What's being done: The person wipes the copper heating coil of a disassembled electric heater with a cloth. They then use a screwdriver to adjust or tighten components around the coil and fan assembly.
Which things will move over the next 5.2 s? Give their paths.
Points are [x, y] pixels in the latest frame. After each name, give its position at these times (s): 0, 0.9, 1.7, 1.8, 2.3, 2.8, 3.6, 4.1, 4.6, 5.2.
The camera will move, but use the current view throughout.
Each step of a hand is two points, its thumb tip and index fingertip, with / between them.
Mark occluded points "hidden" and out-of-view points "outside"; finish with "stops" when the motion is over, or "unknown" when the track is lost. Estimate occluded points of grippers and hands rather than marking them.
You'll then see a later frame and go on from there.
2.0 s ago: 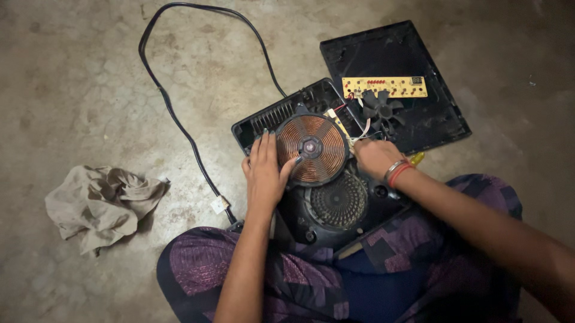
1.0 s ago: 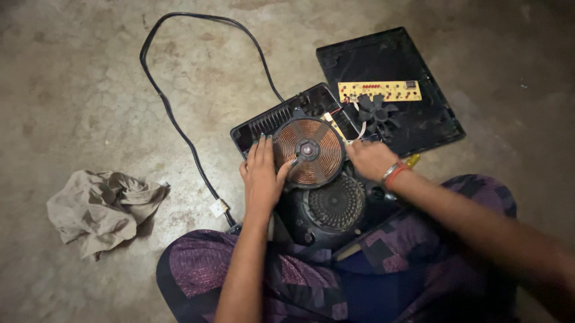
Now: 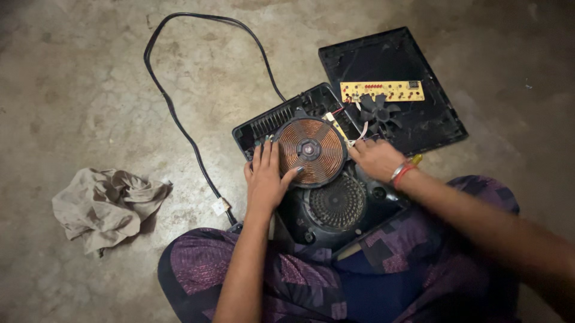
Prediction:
yellow-handled screwdriver: [414, 161] [414, 161] [398, 163] [399, 163] [419, 163] [399, 139] [377, 128] [378, 129] [379, 130] [364, 137]
left hand: [297, 171]/[274, 142] [296, 170]/[272, 143] [288, 172]/[268, 146] [287, 174]/[266, 147] [288, 175]/[265, 147] [289, 173]/[265, 147] [280, 172]/[256, 146] stops
right hand: [361, 158]/[359, 151] [365, 155]/[368, 149] [391, 151]/[404, 162] [391, 155]/[401, 160] [411, 146]/[423, 144] [402, 137]/[407, 123] [379, 136]/[382, 120] [375, 136]/[381, 120] [369, 138]/[369, 120] [354, 136]/[366, 129]

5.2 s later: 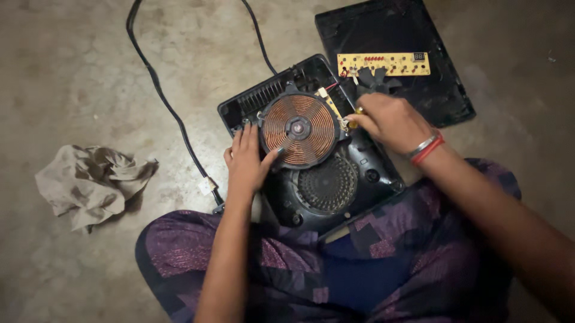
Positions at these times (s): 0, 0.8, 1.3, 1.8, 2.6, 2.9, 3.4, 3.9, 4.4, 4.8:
right hand: [351, 118]/[366, 110] [357, 125]/[351, 110] [354, 102]/[367, 102] [357, 122]/[357, 110] [361, 119]/[355, 116] [350, 123]/[351, 112] [356, 102]/[368, 105] [362, 131]/[361, 126] [351, 121]/[361, 114] [348, 125]/[354, 113]

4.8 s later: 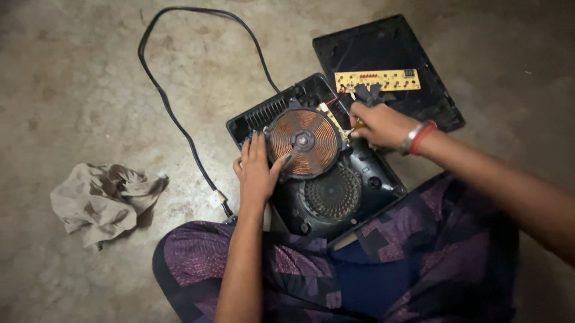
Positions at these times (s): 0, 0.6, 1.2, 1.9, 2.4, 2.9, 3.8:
left hand: [284, 159]/[260, 135] [282, 160]/[259, 135] [282, 159]/[258, 135] [282, 158]/[257, 134] [280, 159]/[257, 134] [347, 130]/[334, 129] [333, 124]/[331, 127]
right hand: [353, 134]/[357, 123] [356, 129]/[361, 120] [354, 112]/[366, 116] [355, 133]/[353, 121] [348, 132]/[351, 123] [338, 133]/[330, 124] [380, 128]/[377, 124]

